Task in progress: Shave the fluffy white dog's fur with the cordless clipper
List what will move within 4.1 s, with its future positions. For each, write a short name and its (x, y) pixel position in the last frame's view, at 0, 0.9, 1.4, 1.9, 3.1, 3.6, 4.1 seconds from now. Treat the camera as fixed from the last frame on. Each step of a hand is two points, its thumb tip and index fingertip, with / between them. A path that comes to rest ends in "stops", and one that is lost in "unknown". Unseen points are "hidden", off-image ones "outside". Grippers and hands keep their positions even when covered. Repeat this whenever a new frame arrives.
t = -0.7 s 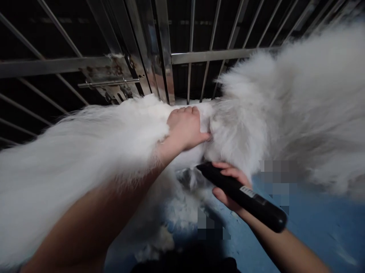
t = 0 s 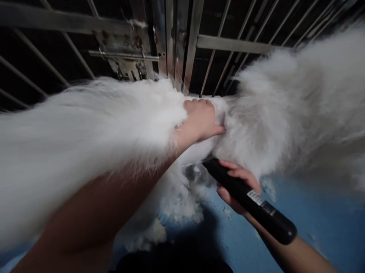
black and white cordless clipper: hidden (212, 187) (204, 187) (198, 187) hidden (207, 195) (207, 172)
left hand: (219, 128)/(207, 110) (221, 126)/(210, 110) (223, 122)/(208, 115) (219, 121)/(206, 114) (221, 122)/(208, 113) (229, 121)/(216, 112) (232, 128)/(218, 111)

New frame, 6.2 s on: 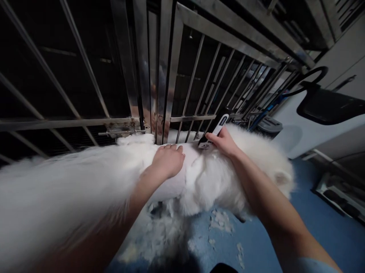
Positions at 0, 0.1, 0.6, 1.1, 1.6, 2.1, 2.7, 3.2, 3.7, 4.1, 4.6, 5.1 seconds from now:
black and white cordless clipper: (214, 131) (209, 136) (212, 141) (215, 151) (224, 147) (231, 146) (214, 157) (215, 160) (223, 154) (222, 154) (218, 152) (214, 160)
left hand: (183, 153)/(180, 149) (183, 153)/(180, 149) (182, 154)/(180, 149) (182, 153)/(180, 150) (184, 151)/(180, 150) (205, 150)/(194, 146) (202, 151)/(189, 145) (203, 150)/(189, 146) (203, 148)/(189, 148) stops
right hand: (204, 138)/(207, 136) (203, 142)/(206, 138) (204, 149)/(207, 142) (208, 158)/(212, 152) (211, 154)/(214, 150) (216, 153)/(217, 150) (205, 165)/(207, 161) (206, 168)/(204, 163) (208, 161)/(205, 157) (206, 161)/(203, 157) (205, 160)/(204, 156) (203, 169)/(201, 161)

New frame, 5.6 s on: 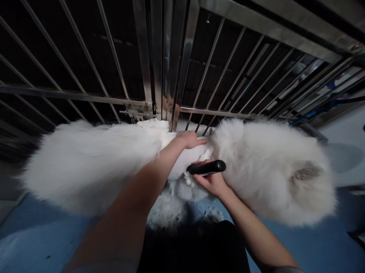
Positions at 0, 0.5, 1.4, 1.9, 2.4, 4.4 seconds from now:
black and white cordless clipper: (206, 168) (195, 184) (243, 131) (262, 135) (258, 143) (252, 168)
left hand: (209, 140)/(195, 141) (208, 140)/(195, 141) (213, 142)/(213, 145) (207, 143)/(203, 139) (205, 143)/(202, 139) (236, 148)/(231, 137)
right hand: (194, 172)/(196, 164) (189, 189)/(190, 179) (235, 130)/(240, 134) (245, 135)/(245, 136) (240, 143)/(243, 141) (234, 164)/(236, 160)

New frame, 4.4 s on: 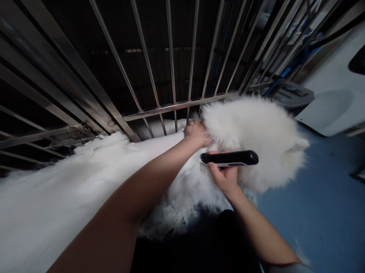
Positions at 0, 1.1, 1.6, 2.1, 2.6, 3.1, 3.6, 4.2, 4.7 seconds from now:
black and white cordless clipper: (229, 159) (222, 180) (214, 186) (207, 191) (201, 196) (204, 183) (199, 194) (201, 195) (197, 197)
right hand: (208, 160)/(211, 154) (206, 183)/(216, 173) (200, 192)/(207, 180) (194, 197)/(202, 186) (188, 194)/(198, 184) (189, 187)/(196, 176) (187, 188)/(195, 179) (186, 190)/(194, 182) (186, 197)/(191, 188)

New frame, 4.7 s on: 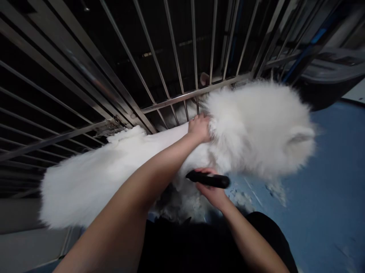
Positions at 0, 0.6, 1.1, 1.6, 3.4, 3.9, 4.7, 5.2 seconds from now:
black and white cordless clipper: (208, 179) (228, 183) (217, 170) (210, 181) (208, 186) (210, 184) (213, 183) (226, 183)
left hand: (210, 134)/(209, 121) (200, 157)/(201, 128) (208, 138)/(207, 126) (211, 133)/(211, 119) unknown
right hand: (197, 178)/(202, 171) (203, 180)/(212, 172) (200, 172)/(209, 164) (199, 174)/(207, 168) (197, 182)/(202, 175) (199, 183)/(202, 176) (198, 179)/(205, 173) (208, 180)/(214, 173)

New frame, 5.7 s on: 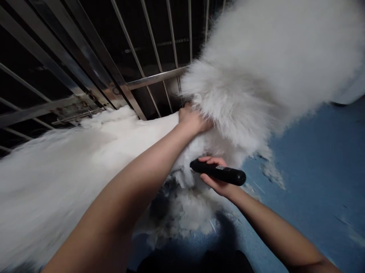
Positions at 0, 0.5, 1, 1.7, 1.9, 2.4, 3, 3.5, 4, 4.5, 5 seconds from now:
black and white cordless clipper: (218, 172) (221, 181) (223, 174) (231, 171) (225, 172) (228, 177) (226, 174) (207, 177) (197, 188) (197, 199) (186, 188)
left hand: (213, 118)/(211, 109) (212, 117)/(212, 109) (214, 115)/(212, 104) (224, 111)/(217, 100) (220, 110)/(216, 101) (222, 111)/(215, 104) (217, 107)/(211, 98) (217, 111)/(213, 98) (196, 152)/(194, 117) (199, 147)/(199, 109) (194, 141)/(192, 111)
right hand: (202, 176)/(208, 165) (204, 180)/(209, 170) (208, 174)/(214, 165) (212, 172)/(220, 162) (211, 171)/(216, 163) (208, 176)/(213, 166) (202, 172)/(208, 161) (197, 178)/(200, 169) (185, 188)/(188, 179) (185, 190)/(186, 182) (179, 185)/(178, 180)

